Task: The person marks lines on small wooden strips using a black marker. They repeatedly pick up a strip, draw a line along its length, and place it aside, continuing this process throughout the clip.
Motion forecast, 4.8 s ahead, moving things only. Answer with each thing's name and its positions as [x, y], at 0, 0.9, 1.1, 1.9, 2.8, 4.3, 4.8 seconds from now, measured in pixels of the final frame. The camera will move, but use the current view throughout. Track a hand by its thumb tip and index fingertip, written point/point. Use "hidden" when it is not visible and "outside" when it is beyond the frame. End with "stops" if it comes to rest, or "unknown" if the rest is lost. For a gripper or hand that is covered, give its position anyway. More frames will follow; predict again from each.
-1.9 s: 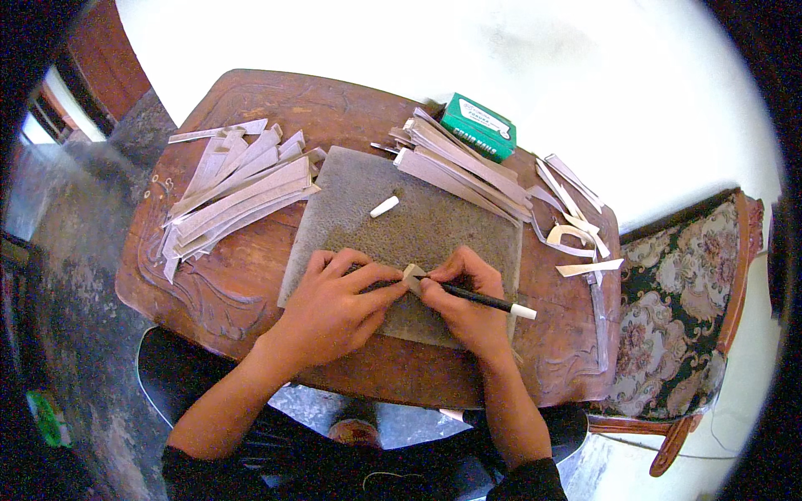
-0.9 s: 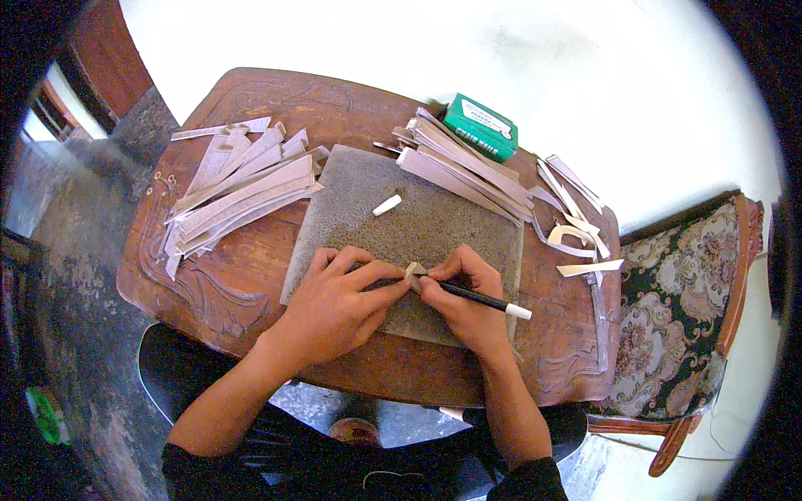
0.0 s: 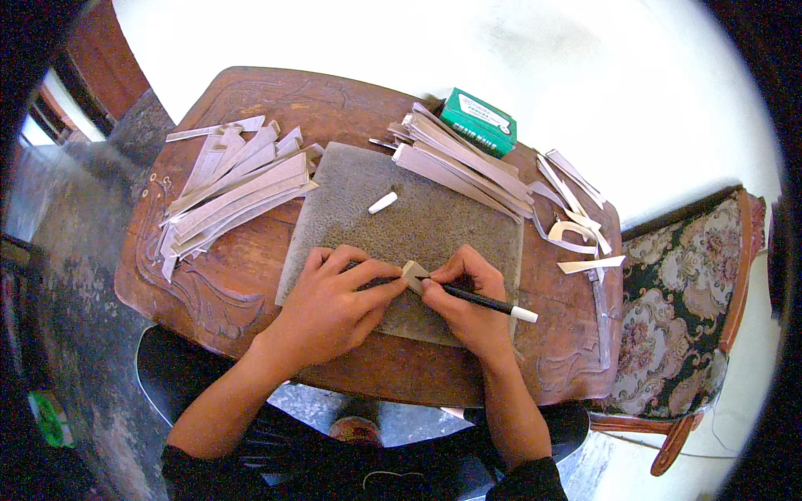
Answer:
black marker with white end: [479, 299] [479, 299] [488, 306] [484, 304] [490, 304] [491, 306] [506, 324]
tapered wooden strip: [415, 276] [416, 275] [420, 280] [418, 278] [420, 279] [422, 281] [428, 286]
right hand: [428, 284]/[444, 286] [428, 282]/[446, 285] [434, 287]/[453, 290] [432, 289]/[450, 291] [435, 290]/[454, 290] [437, 291]/[455, 293] [451, 304]/[469, 304]

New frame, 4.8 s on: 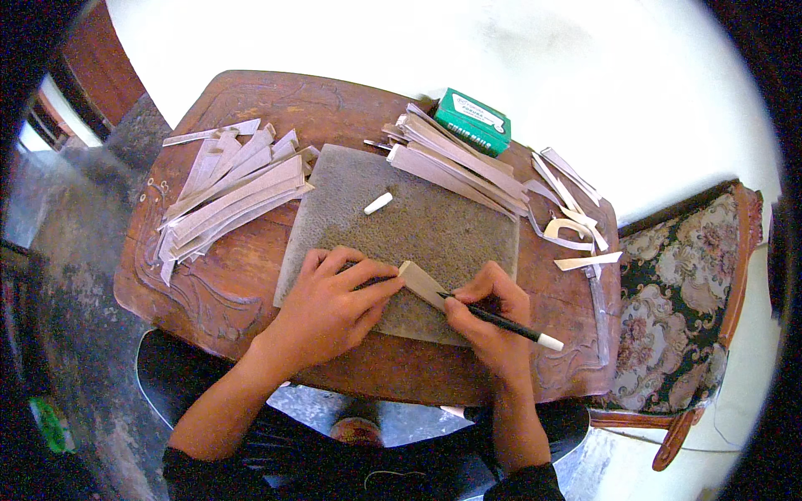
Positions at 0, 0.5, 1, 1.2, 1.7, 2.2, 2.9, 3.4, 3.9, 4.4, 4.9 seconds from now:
black marker with white end: [503, 322] [489, 310] [489, 310] [489, 311] [489, 311] [497, 310] [496, 311] [495, 311] [494, 310] [497, 310] [501, 321]

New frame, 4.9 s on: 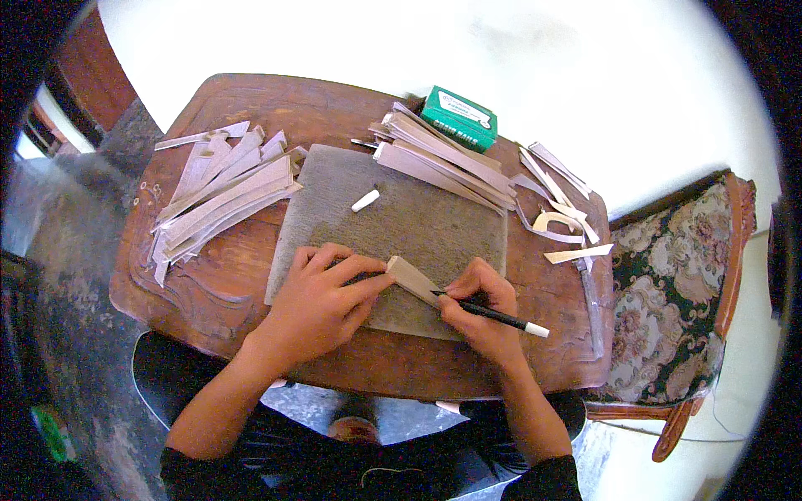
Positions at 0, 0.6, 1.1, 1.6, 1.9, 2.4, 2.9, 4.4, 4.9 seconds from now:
left hand: [367, 303]/[393, 282] [362, 302]/[388, 282] [361, 303]/[387, 282] [359, 302]/[389, 282] [361, 302]/[389, 282] [364, 304]/[389, 283] [361, 301]/[386, 282] [359, 310]/[395, 283] [354, 312]/[391, 285]

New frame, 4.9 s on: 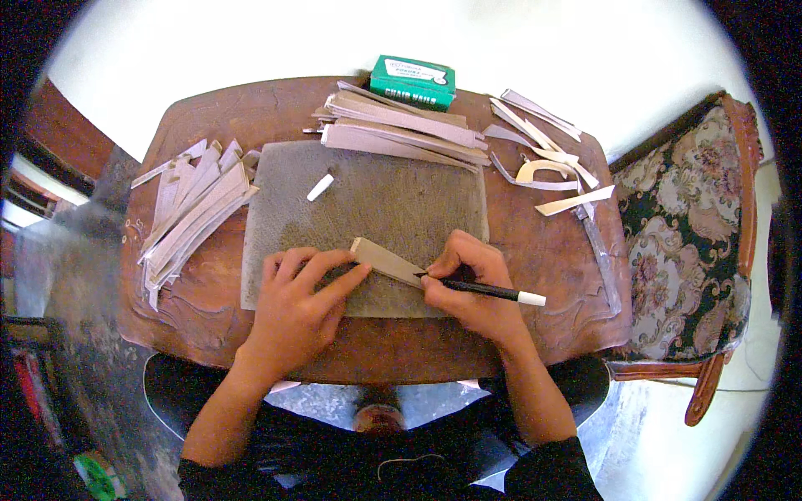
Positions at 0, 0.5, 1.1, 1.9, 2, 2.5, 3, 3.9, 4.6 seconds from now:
black marker with white end: [481, 288] [485, 285] [484, 285] [491, 286] [499, 296] [494, 292] [491, 291] [490, 290] [502, 286]
right hand: [423, 283]/[445, 275] [425, 282]/[446, 273] [425, 283]/[446, 274] [431, 280]/[450, 274] [436, 283]/[457, 280] [435, 284]/[454, 277] [438, 281]/[455, 280] [436, 281]/[455, 280] [453, 262]/[454, 268]

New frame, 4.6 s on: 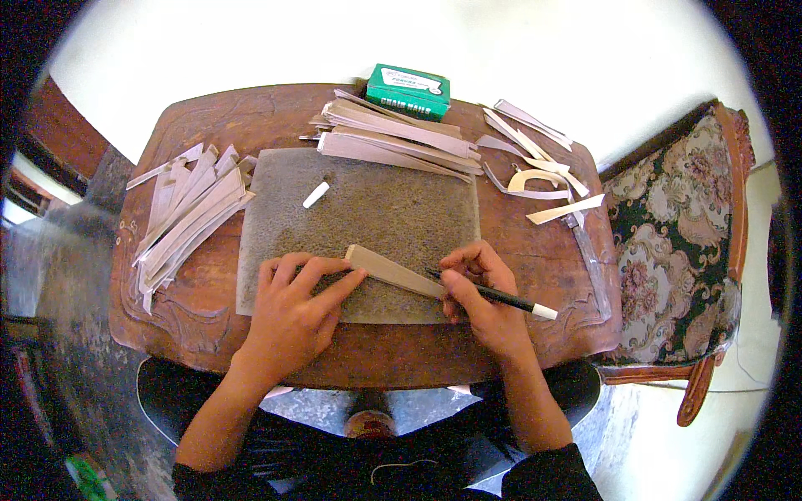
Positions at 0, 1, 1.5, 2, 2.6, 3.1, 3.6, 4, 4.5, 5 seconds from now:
black marker with white end: [493, 294] [488, 305] [487, 306] [509, 289] [578, 252] [549, 271] [484, 323] [496, 329] [517, 303] [499, 313]
tapered wooden strip: [400, 276] [397, 273] [397, 273] [405, 275] [418, 284] [422, 280] [399, 276] stops
left hand: [332, 305]/[361, 272] [327, 301]/[360, 273] [327, 302]/[360, 274] [330, 303]/[358, 272] [318, 302]/[349, 273] [344, 312]/[364, 278] [399, 350]/[397, 334] [384, 329]/[372, 331] [382, 332]/[398, 292] [383, 337]/[391, 290]
right hand: [444, 271]/[445, 277] [435, 296]/[458, 292] [435, 295]/[454, 290] [455, 280]/[468, 277] [601, 228]/[596, 234] [580, 243]/[541, 245] [514, 299]/[437, 305] [486, 310]/[433, 299] [479, 271]/[453, 261] [448, 303]/[466, 296]

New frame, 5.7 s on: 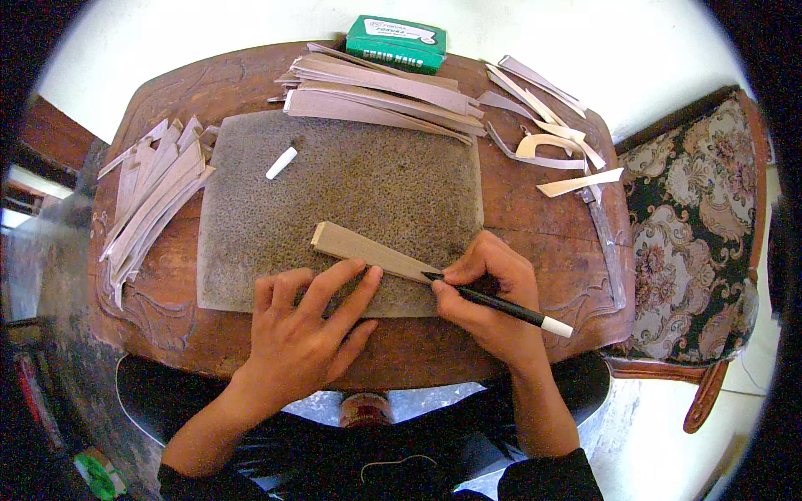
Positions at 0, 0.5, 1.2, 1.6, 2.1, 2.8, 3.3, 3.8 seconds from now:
black marker with white end: [497, 304] [496, 303] [512, 301] [515, 300] [509, 299] [509, 299] [512, 297] [534, 320]
right hand: [435, 287]/[457, 280] [438, 287]/[458, 284] [445, 287]/[470, 282] [451, 290]/[474, 283] [449, 287]/[470, 284] [448, 285]/[470, 285] [450, 283]/[474, 283] [464, 308]/[494, 306]

